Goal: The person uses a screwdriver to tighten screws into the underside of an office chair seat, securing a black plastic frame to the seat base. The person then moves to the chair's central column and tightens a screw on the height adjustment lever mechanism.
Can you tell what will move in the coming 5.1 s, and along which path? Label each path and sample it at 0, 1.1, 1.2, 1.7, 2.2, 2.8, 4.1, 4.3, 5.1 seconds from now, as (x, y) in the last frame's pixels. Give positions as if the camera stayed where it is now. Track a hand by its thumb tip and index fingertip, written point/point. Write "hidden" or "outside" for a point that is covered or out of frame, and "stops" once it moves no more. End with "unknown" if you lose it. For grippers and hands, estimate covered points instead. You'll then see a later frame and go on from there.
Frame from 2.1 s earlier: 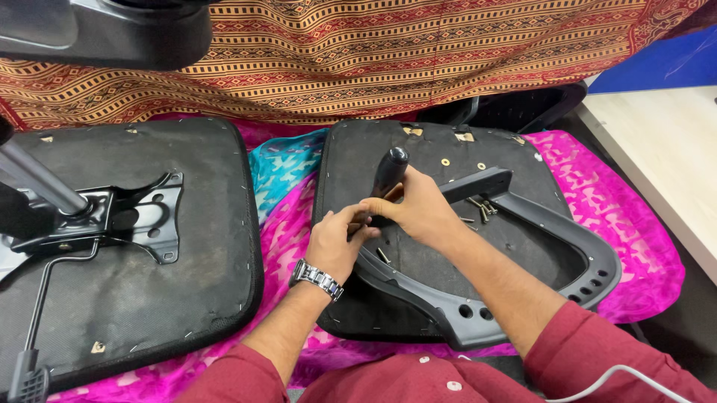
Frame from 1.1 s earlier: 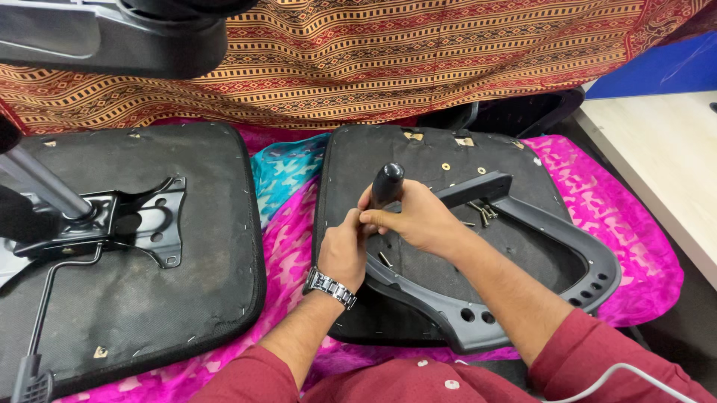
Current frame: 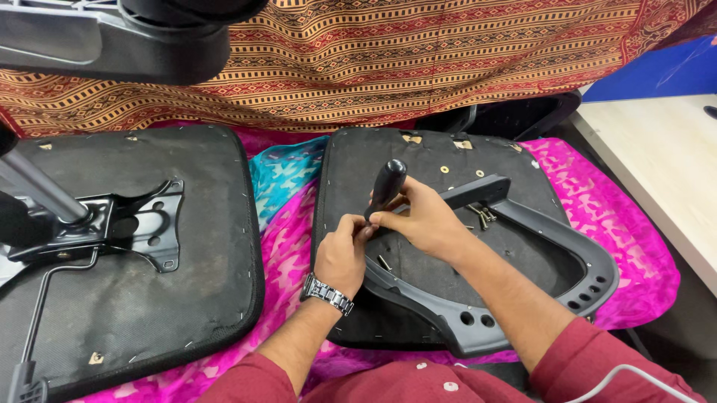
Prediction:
black-handled screwdriver: (382, 194) (375, 194) (373, 197) (365, 190) (379, 202) (380, 196) (485, 240) (483, 242) (480, 220)
black plastic armrest frame: (492, 257) (492, 257) (492, 257) (492, 257) (492, 257) (492, 257) (489, 254) (493, 253) (476, 247)
left hand: (368, 226)/(364, 222) (369, 227)/(366, 220) (362, 228)/(363, 221) (362, 223)/(363, 222) (370, 226)/(365, 222) (369, 229)/(363, 224) (379, 219)/(365, 204) (373, 213)/(365, 205) (350, 204)/(345, 196)
right hand: (371, 217)/(374, 197) (362, 218)/(371, 202) (362, 220)/(377, 204) (363, 217)/(358, 192) (355, 216)/(375, 209) (360, 222)/(366, 208) (475, 253)/(489, 239) (475, 252)/(485, 237) (474, 228)/(486, 204)

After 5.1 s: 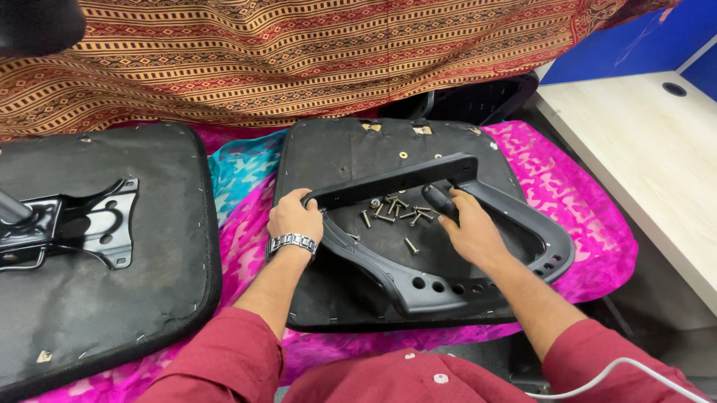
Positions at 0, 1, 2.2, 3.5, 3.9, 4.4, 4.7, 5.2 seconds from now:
black-handled screwdriver: (447, 208) (434, 212) (263, 249) (190, 274) (186, 273) (181, 274) (180, 257) (152, 224)
black plastic armrest frame: (435, 235) (432, 231) (315, 268) stops
left hand: (314, 199)/(310, 192) (315, 179)/(312, 171) (232, 271)/(232, 257) (140, 299)/(143, 286) (151, 304)/(153, 292) (160, 309)/(155, 290) (153, 306)/(157, 289) (156, 307)/(161, 291)
right hand: (441, 216)/(452, 192) (430, 224)/(438, 209) (239, 265)/(246, 262) (169, 289)/(177, 291) (170, 293)/(174, 297) (160, 298)/(177, 299) (155, 259)/(156, 263) (131, 234)/(135, 224)

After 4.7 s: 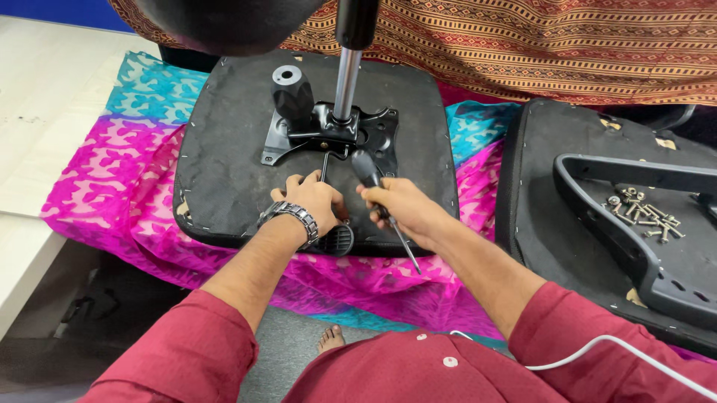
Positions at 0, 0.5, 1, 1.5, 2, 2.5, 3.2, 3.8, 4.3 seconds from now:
black-handled screwdriver: (378, 196) (387, 158) (380, 165) (380, 161) (370, 167) (367, 173) (375, 174) (367, 165) (366, 175)
left hand: (342, 229)/(346, 216) (344, 230)/(349, 219) (349, 231)/(349, 210) (368, 221)/(361, 214) (363, 219)/(360, 217) (358, 222)/(364, 217) (358, 220)/(359, 216) (360, 222)/(351, 220) (361, 227)/(355, 221)
right hand: (361, 191)/(356, 194) (371, 162)/(373, 156) (357, 182)/(366, 166) (359, 182)/(369, 166) (361, 193)/(357, 162) (355, 197)/(356, 174) (357, 200)/(354, 189) (357, 200)/(351, 168) (348, 203)/(359, 184)

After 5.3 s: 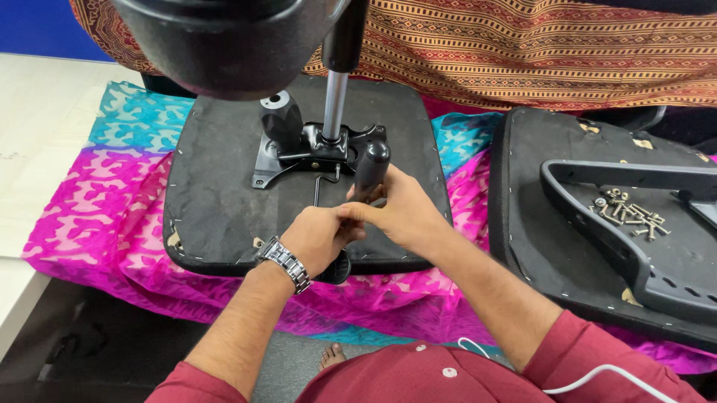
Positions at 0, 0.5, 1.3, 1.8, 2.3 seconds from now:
left hand: (359, 230)/(351, 228) (354, 225)/(353, 225) (358, 225)/(352, 215) stops
right hand: (345, 210)/(359, 192) (347, 215)/(342, 182) (347, 212)/(357, 186) (346, 209)/(340, 181) (343, 213)/(355, 192)

